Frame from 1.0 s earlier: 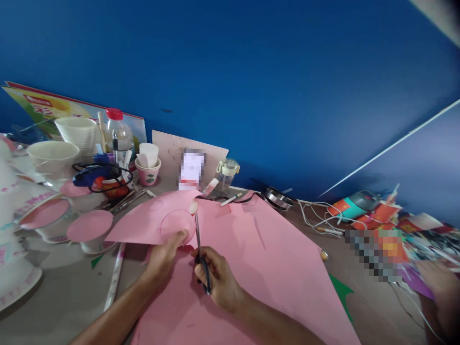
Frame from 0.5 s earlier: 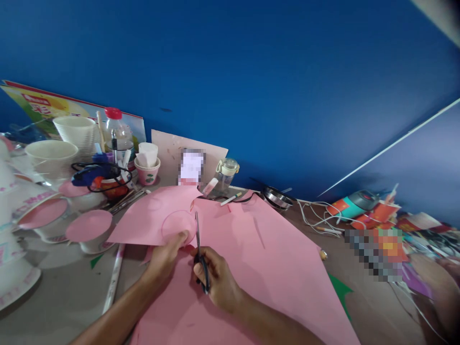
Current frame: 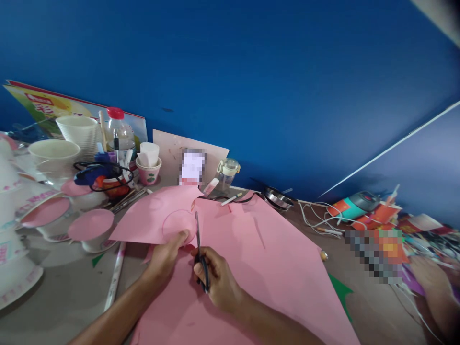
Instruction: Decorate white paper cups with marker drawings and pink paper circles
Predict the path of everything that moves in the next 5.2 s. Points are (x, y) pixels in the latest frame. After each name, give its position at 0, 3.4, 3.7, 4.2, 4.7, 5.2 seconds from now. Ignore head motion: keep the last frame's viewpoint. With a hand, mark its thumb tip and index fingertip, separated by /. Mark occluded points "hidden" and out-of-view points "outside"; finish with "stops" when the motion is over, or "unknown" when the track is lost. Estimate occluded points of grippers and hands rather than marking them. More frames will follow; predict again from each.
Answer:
black-handled scissors: (201, 255) (207, 254) (209, 251) stops
right hand: (193, 262)/(190, 258) (202, 261)/(198, 257) (205, 256)/(201, 255) (207, 255)/(202, 257) (207, 253)/(205, 259) (205, 254)/(201, 255)

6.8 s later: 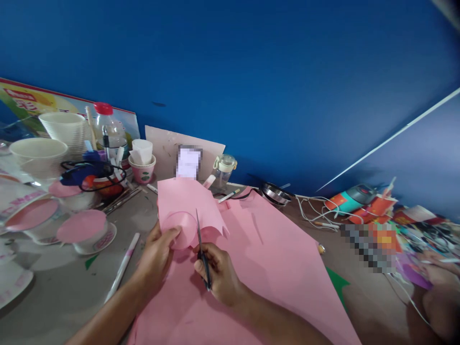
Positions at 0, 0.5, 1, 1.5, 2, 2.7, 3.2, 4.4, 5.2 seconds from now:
black-handled scissors: (201, 251) (199, 253) (198, 253) (198, 254) (197, 254) (198, 253) (198, 254) (227, 256) (233, 257)
small pink paper sheet: (187, 208) (186, 209) (182, 208) (181, 208) (180, 209) (186, 210) (187, 210) (187, 216) (199, 218)
left hand: (184, 226)/(179, 224) (181, 220)/(179, 214) (179, 218)/(174, 207) (176, 218)/(173, 207) (176, 218)/(173, 208) (179, 220)/(177, 210) (179, 219)/(176, 210) (174, 219)/(172, 211) (189, 224)/(184, 210)
right hand: (194, 259)/(193, 256) (186, 270)/(191, 259) (188, 268)/(191, 260) (190, 269)/(191, 261) (190, 269)/(190, 262) (187, 271)/(190, 260) (187, 269)/(191, 262) (228, 272)/(219, 268) (238, 275)/(229, 270)

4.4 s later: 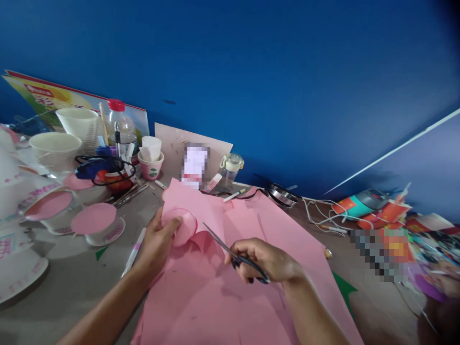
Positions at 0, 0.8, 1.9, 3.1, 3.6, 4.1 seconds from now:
black-handled scissors: (234, 255) (239, 256) (244, 251) (223, 243) (223, 236) (214, 244)
small pink paper sheet: (194, 213) (206, 216) (209, 215) (215, 216) (228, 204) (220, 208)
left hand: (182, 215)/(180, 207) (197, 221)/(191, 207) (198, 224)/(192, 207) (204, 229)/(201, 212) (197, 224)/(202, 217) (204, 227)/(201, 229)
right hand: (236, 270)/(226, 266) (245, 274)/(235, 269) (258, 263)/(236, 265) (231, 252)/(219, 258) (218, 247)/(215, 242) (202, 260)/(204, 250)

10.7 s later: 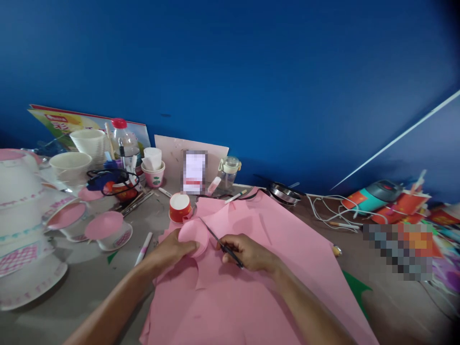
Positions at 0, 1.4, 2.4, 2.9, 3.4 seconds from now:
pink paper circle: (193, 236) (190, 222) stops
left hand: (198, 243)/(196, 235) (202, 230)/(197, 234) (203, 231)/(200, 235) (202, 231)/(199, 233) (198, 232)/(196, 235)
right hand: (218, 260)/(217, 252) (203, 258)/(207, 249) (208, 253)/(208, 248) stops

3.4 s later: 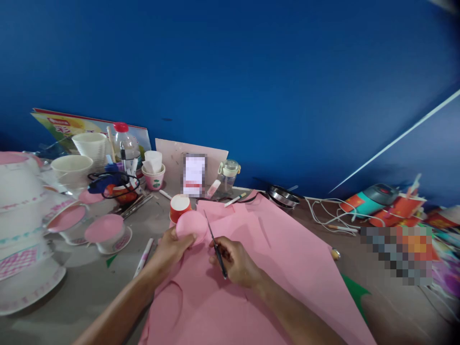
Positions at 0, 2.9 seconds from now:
right hand: (208, 260)/(210, 250) (212, 250)/(214, 244)

